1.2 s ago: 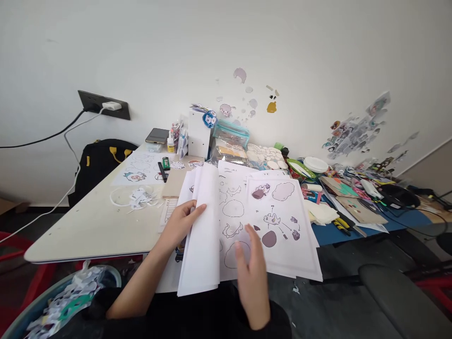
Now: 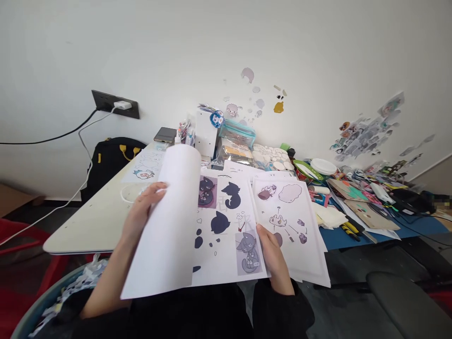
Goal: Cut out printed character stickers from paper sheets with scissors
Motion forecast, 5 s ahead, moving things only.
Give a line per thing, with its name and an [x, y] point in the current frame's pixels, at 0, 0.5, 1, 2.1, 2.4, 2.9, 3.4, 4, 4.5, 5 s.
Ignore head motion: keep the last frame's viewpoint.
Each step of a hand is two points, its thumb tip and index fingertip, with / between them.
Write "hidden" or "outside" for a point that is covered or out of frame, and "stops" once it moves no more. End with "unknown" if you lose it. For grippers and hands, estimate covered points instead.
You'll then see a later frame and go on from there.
stack of printed character sheets: [194, 224] [194, 228] [215, 231] [217, 232] [197, 230] [178, 231] [215, 230] [149, 240] [148, 242] [208, 231]
sheet with toast characters: hidden hidden hidden hidden hidden hidden hidden [221, 230] [223, 228] [239, 229]
left hand: [168, 191]/[165, 189] [181, 196]/[178, 189] [234, 210]/[224, 199] [228, 209]/[221, 219] [176, 192]/[180, 191] [140, 176]/[156, 178] [248, 214]/[243, 228] [160, 186]/[159, 177] [161, 193]/[168, 185] [217, 209]/[226, 211]
right hand: [260, 224]/[250, 224] [255, 226]/[249, 222] [232, 244]/[238, 220] [249, 230]/[241, 223] [266, 225]/[248, 228] [259, 228]/[248, 238] [258, 225]/[246, 229] [251, 229]/[247, 238] [254, 228]/[248, 234] [251, 230]/[247, 222]

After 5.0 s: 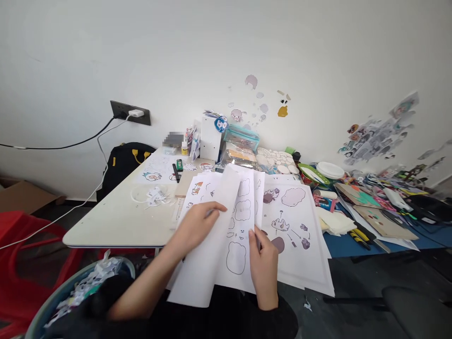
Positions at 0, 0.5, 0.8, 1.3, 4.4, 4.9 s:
stack of printed character sheets: [208, 231] [207, 231] [204, 232] [201, 231] hidden [194, 225]
sheet with blue and yellow characters: hidden hidden [247, 233] [335, 244] [293, 229] [293, 229]
sheet with toast characters: [240, 231] hidden hidden hidden [222, 223] [242, 219]
left hand: [218, 209]/[227, 212] [241, 215]/[236, 220] [227, 218]/[223, 224] [221, 214]/[216, 220] unknown
right hand: [251, 231]/[248, 224] [246, 235]/[244, 221] [264, 236]/[264, 222] [382, 273]/[372, 252] [250, 228]/[254, 243] [255, 228]/[253, 242]

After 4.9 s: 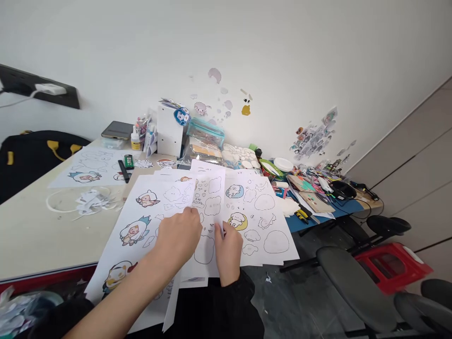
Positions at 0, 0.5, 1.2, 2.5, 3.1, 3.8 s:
stack of printed character sheets: [148, 231] [152, 236] [153, 236] [154, 248] [157, 243] [171, 233]
sheet with toast characters: [207, 217] [304, 220] [257, 224] [254, 220] stops
left hand: [187, 225]/[191, 226] [199, 225]/[195, 227] [197, 226]/[196, 223] [174, 207]/[180, 211] [164, 298]/[179, 264] [150, 285]/[168, 260]
right hand: [219, 223]/[217, 237] [327, 242]/[329, 253] [283, 231]/[282, 238] [181, 246]/[182, 243] [193, 258]/[192, 258] [211, 248]/[214, 266]

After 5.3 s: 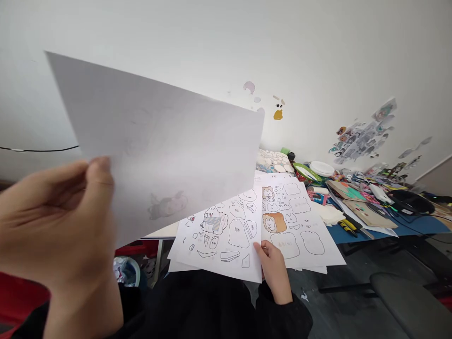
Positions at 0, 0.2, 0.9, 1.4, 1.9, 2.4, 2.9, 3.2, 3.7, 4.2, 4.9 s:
stack of printed character sheets: hidden hidden hidden [217, 213] [217, 214] [217, 209] [218, 198] [219, 207] [218, 205] [217, 155] [222, 168]
sheet with gray striped character: [225, 231] [224, 226] [296, 224] [311, 218] [294, 218] [293, 220] [292, 213] [294, 213] [294, 214] [299, 218] [299, 216]
right hand: [255, 241]/[257, 255] [255, 241]/[257, 255] [333, 245]/[330, 251] [348, 233]/[345, 237] [329, 227]/[327, 231] [261, 263]/[261, 268] [292, 248]/[275, 232] [296, 250]/[276, 233] [296, 255]/[276, 236] [290, 246]/[278, 233] [293, 243]/[286, 229]

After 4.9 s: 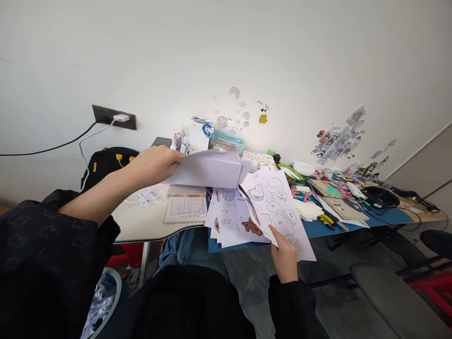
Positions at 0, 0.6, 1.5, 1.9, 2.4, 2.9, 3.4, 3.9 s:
stack of printed character sheets: [205, 169] [186, 157] [206, 182] [202, 211] [215, 200] [225, 175] [217, 161] [207, 167]
sheet with gray striped character: [277, 212] [279, 210] [255, 211] stops
left hand: [175, 159]/[176, 167] [159, 166]/[158, 173] [173, 202]/[185, 188] [181, 236]/[200, 228] [181, 194]/[176, 182] [192, 179]/[187, 168] [188, 167]/[182, 152] [184, 178]/[184, 175]
right hand: [274, 239]/[269, 226] [275, 242]/[267, 227] [247, 238]/[248, 218] [231, 207]/[225, 212] [243, 204]/[241, 200] [236, 188]/[237, 184] [231, 178]/[234, 170] [226, 186]/[224, 184]

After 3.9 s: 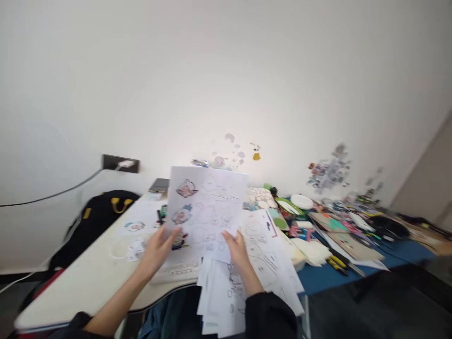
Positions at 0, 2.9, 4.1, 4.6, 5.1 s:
stack of printed character sheets: [205, 212] [316, 241] [316, 245] stops
right hand: [224, 232]/[222, 228] [326, 261]/[328, 263] [335, 264]/[338, 267] [303, 279]/[301, 291] [278, 286]/[279, 293]

